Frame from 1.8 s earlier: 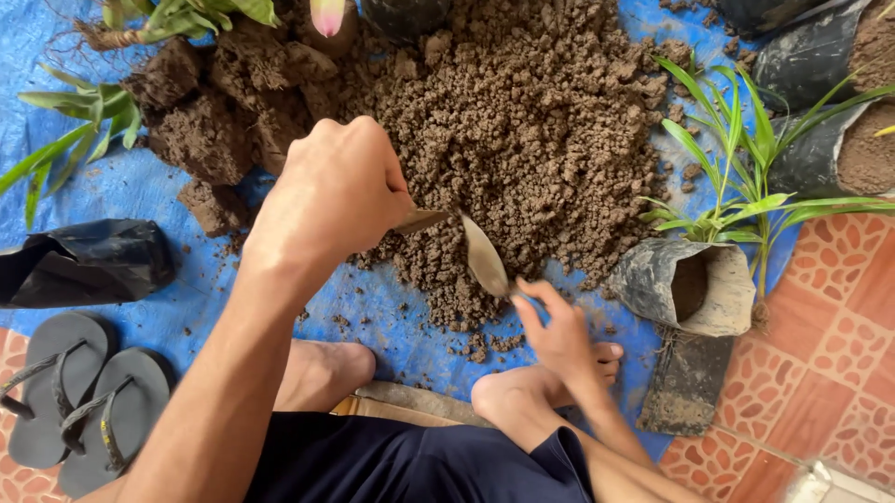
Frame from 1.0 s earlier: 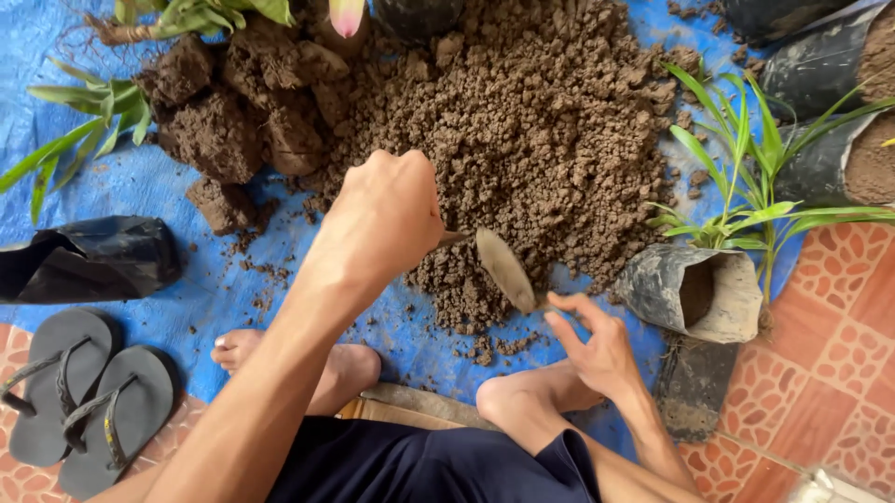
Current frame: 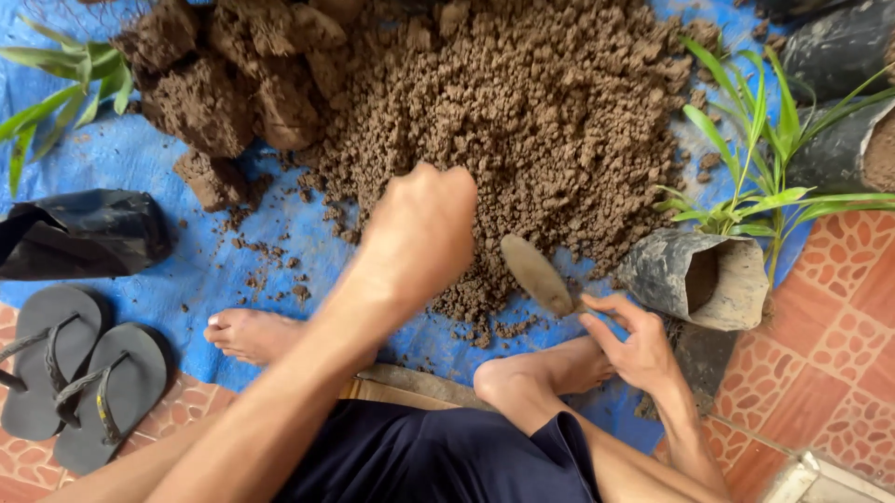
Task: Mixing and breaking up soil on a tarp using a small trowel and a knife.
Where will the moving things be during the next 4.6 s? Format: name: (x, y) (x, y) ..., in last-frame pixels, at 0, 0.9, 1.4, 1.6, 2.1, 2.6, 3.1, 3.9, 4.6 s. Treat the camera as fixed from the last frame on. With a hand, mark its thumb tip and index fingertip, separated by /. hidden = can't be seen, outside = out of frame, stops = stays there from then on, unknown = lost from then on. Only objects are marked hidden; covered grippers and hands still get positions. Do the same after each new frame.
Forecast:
small trowel with blue handle: (552, 291) (527, 261) (496, 261) (518, 295) (484, 227) (533, 251) (557, 284) (509, 330) (490, 245)
soil-covered knife: hidden hidden (451, 222) (461, 249) (445, 225) (428, 198) (405, 164) (360, 150) (367, 159)
left hand: (434, 216)/(447, 222) (473, 231)/(483, 235) (410, 189)/(423, 197) (440, 220)/(448, 228) (391, 187)/(408, 195) (479, 264)/(487, 261) (364, 150)/(371, 142) (322, 138)/(327, 125) (325, 146)/(334, 129)
right hand: (583, 316)/(582, 303) (546, 280)/(547, 263) (526, 276)/(521, 267) (545, 320)/(545, 303) (515, 248)/(512, 240) (559, 287)/(566, 269) (589, 309)/(584, 298) (555, 342)/(559, 326) (513, 268)/(519, 256)

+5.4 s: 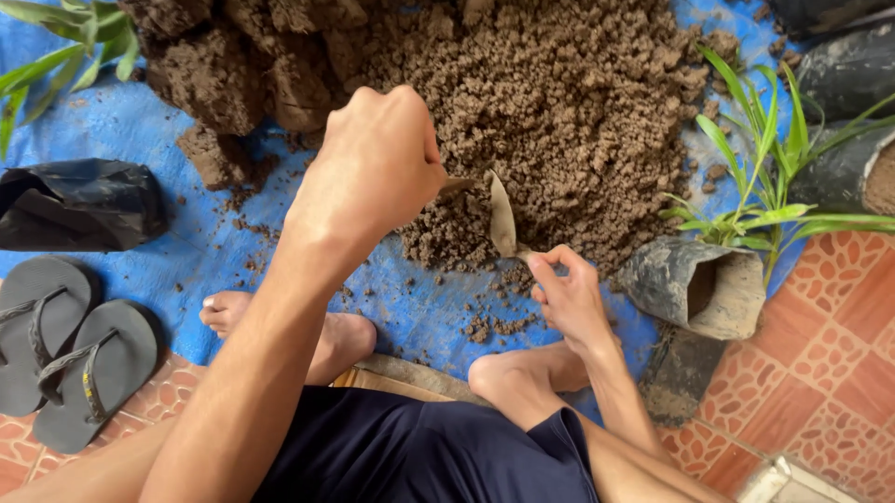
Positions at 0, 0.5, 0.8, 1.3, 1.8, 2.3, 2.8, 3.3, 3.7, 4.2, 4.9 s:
small trowel with blue handle: (508, 238) (522, 255) (536, 260) (560, 282) (533, 221) (567, 195) (572, 217) (520, 233) (542, 230) (518, 226) (592, 273)
soil-covered knife: (452, 186) (479, 177) (483, 186) (450, 164) (409, 137) (404, 137) hidden hidden hidden hidden (483, 196)
left hand: (406, 167)/(423, 185) (430, 166)/(452, 159) (432, 173)/(454, 165) (416, 158)/(430, 181) (379, 139)/(377, 131) (376, 142)/(375, 138) (433, 186)/(437, 190) (425, 192)/(437, 212) (431, 205)/(442, 206) (448, 193)/(459, 186) (439, 192)/(449, 189)
right hand: (535, 260)/(533, 267) (551, 274)/(547, 277) (563, 283)/(558, 288) (575, 320)/(584, 301) (546, 245)/(558, 235) (555, 261)/(575, 235) (544, 277)/(576, 242) (523, 286)/(522, 285) (527, 281)/(518, 296) (524, 280)/(520, 302) (612, 331)/(587, 344)

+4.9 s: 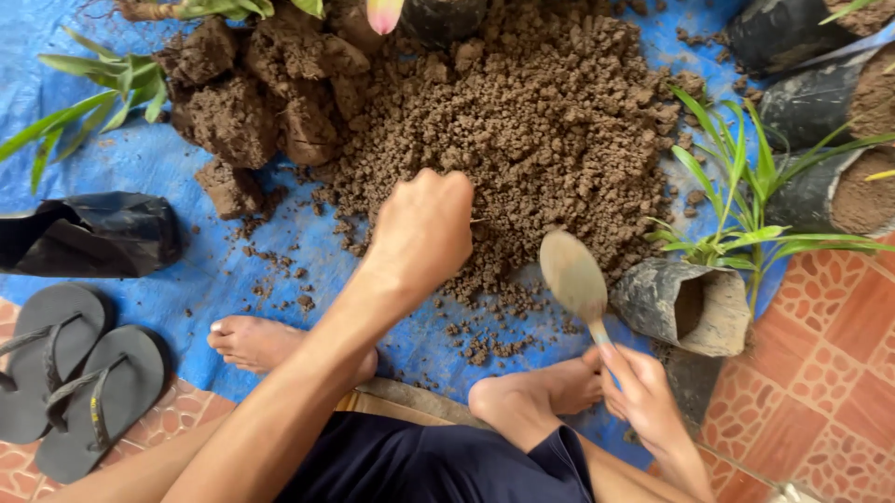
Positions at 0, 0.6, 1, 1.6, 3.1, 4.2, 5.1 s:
small trowel with blue handle: (583, 293) (503, 259) (552, 233) (494, 246) (517, 238) (510, 266) (365, 271)
soil-covered knife: (475, 221) (374, 160) (386, 163) (399, 179) (308, 146) (412, 189) (269, 104)
left hand: (434, 219)/(443, 216) (345, 165)/(335, 152) (363, 162)/(350, 157) (359, 177)/(381, 171) (263, 148)/(262, 134) (363, 185)/(384, 194) (226, 119)/(228, 94)
right hand: (606, 349)/(583, 363) (514, 291)/(506, 313) (530, 287)/(536, 293) (505, 306)/(512, 310) (512, 272)/(515, 275) (521, 323)/(531, 317) (405, 304)/(403, 316)

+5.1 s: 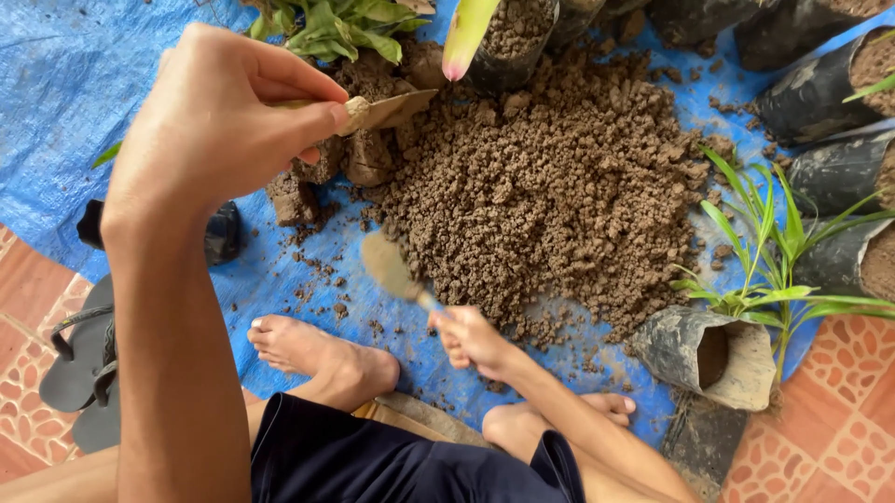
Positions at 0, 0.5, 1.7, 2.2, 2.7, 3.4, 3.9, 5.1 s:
small trowel with blue handle: (401, 279) (512, 298) (584, 250) (548, 278) (562, 334) (570, 262) (567, 285) (520, 258)
soil-covered knife: (369, 113) (367, 147) (400, 200) (451, 210) (453, 153) (413, 143) (447, 209) (420, 167)
left hand: (335, 120)/(338, 101) (326, 150)/(328, 139) (361, 195)/(372, 192) (424, 200)/(435, 200) (449, 150)/(425, 143) (387, 142)/(386, 139) (418, 197)/(429, 194) (391, 160)/(395, 154)
right hand: (434, 315)/(431, 327) (534, 325)/(518, 340) (568, 311)/(576, 306) (552, 333)/(550, 329) (584, 377)/(566, 388) (556, 305)/(567, 297) (540, 315)/(540, 324) (521, 275)/(506, 292)

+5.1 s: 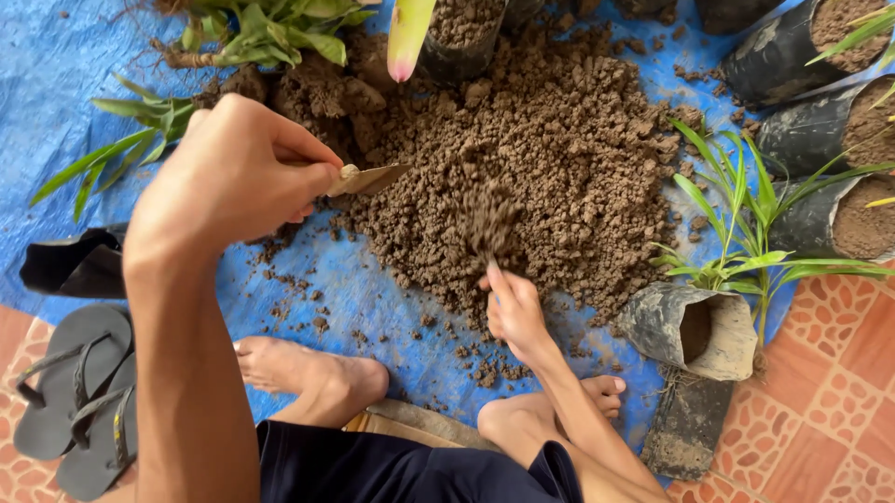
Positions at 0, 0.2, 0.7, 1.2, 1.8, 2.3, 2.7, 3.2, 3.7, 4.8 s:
small trowel with blue handle: (491, 251) (500, 257) (586, 293) (498, 268) (515, 254) (539, 317) (513, 252) (539, 262) (602, 301) (533, 264)
soil-covered knife: (357, 180) (348, 194) (368, 204) (372, 210) (424, 218) (439, 177) (367, 157) (390, 190) (440, 214) (465, 239)
left hand: (322, 178)/(329, 170) (311, 191)/(320, 189) (329, 195)/(341, 190) (335, 205)/(348, 198) (386, 216)/(404, 213) (417, 180)/(421, 173) (336, 160)/(337, 145) (367, 194)/(363, 183) (404, 213)/(421, 213) (422, 233)/(437, 246)
right hand: (494, 270)/(482, 287) (505, 282)/(494, 295) (532, 306)/(528, 322) (502, 330)/(507, 335) (506, 304)/(516, 313) (566, 363)/(546, 379) (509, 281)/(505, 301) (526, 325)/(529, 332) (549, 336)/(545, 339) (544, 331)/(546, 314)

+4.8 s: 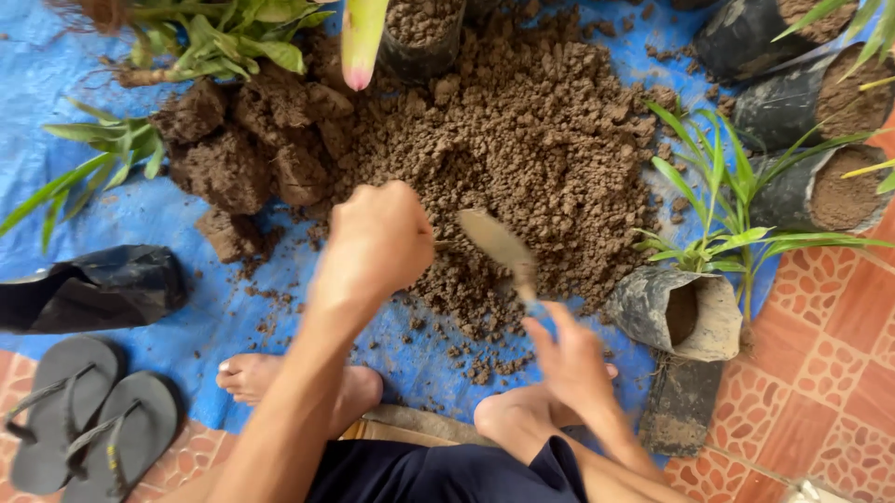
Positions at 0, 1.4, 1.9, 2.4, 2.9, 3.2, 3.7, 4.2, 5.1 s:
small trowel with blue handle: (513, 260) (486, 273) (530, 311) (486, 252) (536, 243) (507, 249) (525, 306) (482, 263) (543, 281)
soil-covered knife: (439, 245) (363, 205) (354, 206) (355, 219) (437, 212) (440, 211) (375, 166) (333, 182) (422, 199)
left hand: (395, 243)/(412, 254) (340, 209)/(334, 198) (324, 209)/(326, 195) (331, 224)/(328, 209) (406, 217)/(427, 211) (402, 213)/(425, 243) (344, 176)/(344, 164) (300, 189)/(302, 180) (392, 211)/(397, 224)
right hand: (529, 326)/(530, 309) (498, 328)/(495, 311) (520, 345)/(532, 334) (496, 308)/(498, 305) (520, 305)/(523, 313) (506, 312)/(513, 312) (542, 350)/(533, 359) (493, 305)/(495, 298) (549, 354)/(546, 354)

